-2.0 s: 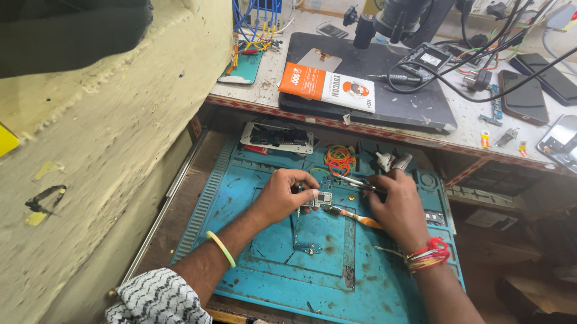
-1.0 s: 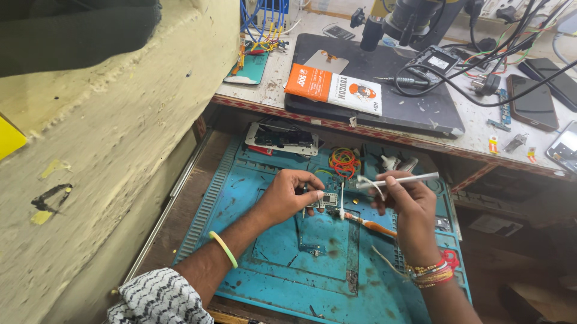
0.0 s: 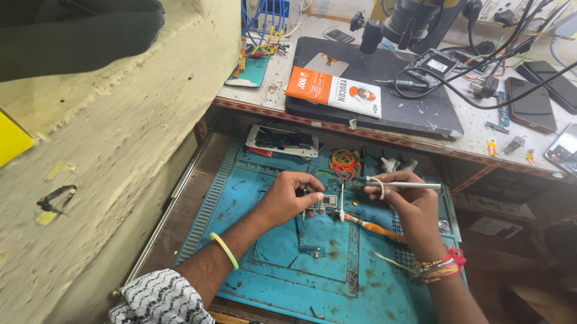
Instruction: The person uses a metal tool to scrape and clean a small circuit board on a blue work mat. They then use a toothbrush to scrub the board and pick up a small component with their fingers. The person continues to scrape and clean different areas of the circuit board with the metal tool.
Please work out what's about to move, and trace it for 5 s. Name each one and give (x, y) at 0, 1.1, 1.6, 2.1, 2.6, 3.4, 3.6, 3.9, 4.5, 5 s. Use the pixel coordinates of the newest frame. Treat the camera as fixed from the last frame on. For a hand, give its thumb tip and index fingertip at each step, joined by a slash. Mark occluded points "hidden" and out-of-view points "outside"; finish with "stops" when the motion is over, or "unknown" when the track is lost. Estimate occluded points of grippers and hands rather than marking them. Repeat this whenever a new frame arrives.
silver metal scalpel tool: (399, 184) (361, 202) (384, 206) (417, 188) (389, 195) stops
white cotton swab: (343, 202) (343, 202) (369, 191) (362, 185) stops
right hand: (383, 188)/(381, 181) (357, 208)/(353, 194) (372, 195)/(369, 185) (427, 178)/(393, 179) (371, 193)/(364, 194) (371, 194)/(367, 195) (371, 195)/(366, 196) (373, 195)/(367, 197) (373, 195)/(367, 196) (370, 198)/(365, 201)

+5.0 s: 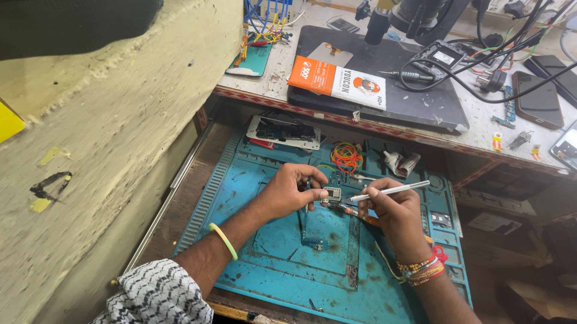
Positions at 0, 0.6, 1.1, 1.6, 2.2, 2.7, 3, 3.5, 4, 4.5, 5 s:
right hand: (373, 191)/(368, 194) (369, 193)/(365, 195) (372, 188)/(364, 182) (370, 188)/(359, 181) (372, 188)/(360, 180) (373, 185)/(360, 178) (375, 184)/(362, 177) (377, 182)/(360, 177) (388, 180)/(373, 177) (384, 180)/(371, 173) (375, 194)/(364, 187)

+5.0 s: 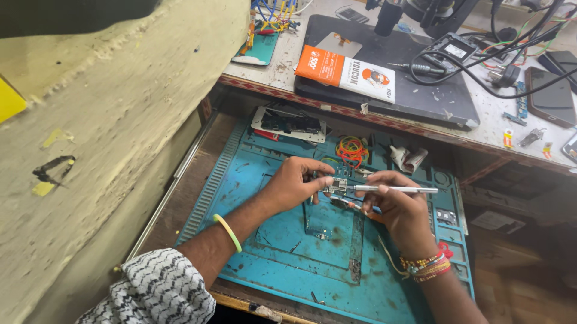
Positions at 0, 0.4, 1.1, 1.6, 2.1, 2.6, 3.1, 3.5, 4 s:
silver metal scalpel tool: (393, 189) (386, 193) (377, 196) (371, 197) (374, 194) stops
left hand: (330, 182)/(333, 174) (320, 185)/(334, 165) (315, 189)/(334, 168) stops
right hand: (382, 188)/(371, 181) (372, 190)/(359, 187) (357, 194)/(352, 187) (354, 197)/(346, 189) (357, 193)/(348, 186) stops

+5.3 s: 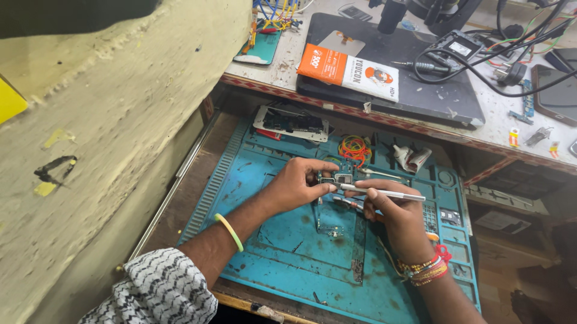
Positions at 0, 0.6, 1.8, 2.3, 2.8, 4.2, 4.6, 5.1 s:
silver metal scalpel tool: (381, 193) (383, 189) (390, 190) (387, 190) (386, 189) (391, 184) (391, 185) (397, 183)
right hand: (369, 190)/(357, 184) (373, 186)/(362, 182) (372, 189)/(372, 186) (367, 190)/(368, 188) (371, 187)/(366, 183) (381, 180)/(367, 181) (379, 181)/(367, 184) (381, 179)/(374, 184)

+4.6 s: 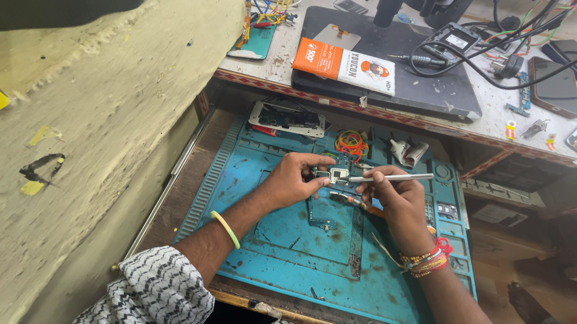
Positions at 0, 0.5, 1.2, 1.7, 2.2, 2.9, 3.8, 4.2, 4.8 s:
silver metal scalpel tool: (389, 178) (395, 177) (402, 177) (401, 175) (400, 173) (398, 177) (389, 185) (383, 190) (375, 200)
left hand: (326, 182)/(334, 164) (325, 180)/(332, 162) (326, 184)/(335, 166) (327, 184)/(336, 167) (327, 184)/(337, 167) (329, 188)/(337, 168) (329, 196)/(337, 168) stops
right hand: (377, 175)/(365, 178) (379, 172)/(371, 178) (390, 172)/(379, 178) (391, 172)/(378, 178) (391, 170)/(379, 177) (390, 171)/(374, 178) (373, 184)/(368, 181) (370, 186)/(362, 185) (357, 193)/(357, 188)

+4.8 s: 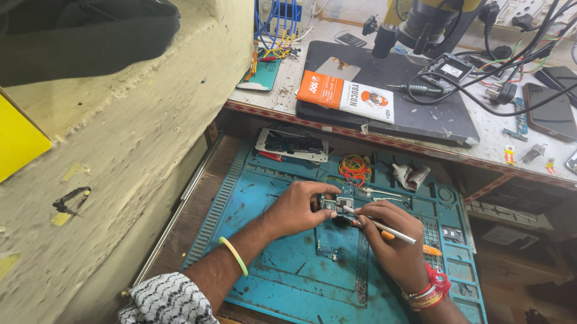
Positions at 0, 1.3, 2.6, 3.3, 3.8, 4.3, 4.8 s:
silver metal scalpel tool: (379, 224) (381, 210) (368, 215) (365, 216) (367, 214) (366, 214) (365, 220)
right hand: (361, 217)/(360, 212) (367, 208)/(357, 204) (358, 217)/(349, 205) (354, 220)/(345, 207) (356, 218)/(348, 206) (359, 217)/(347, 206) (354, 224)/(344, 213)

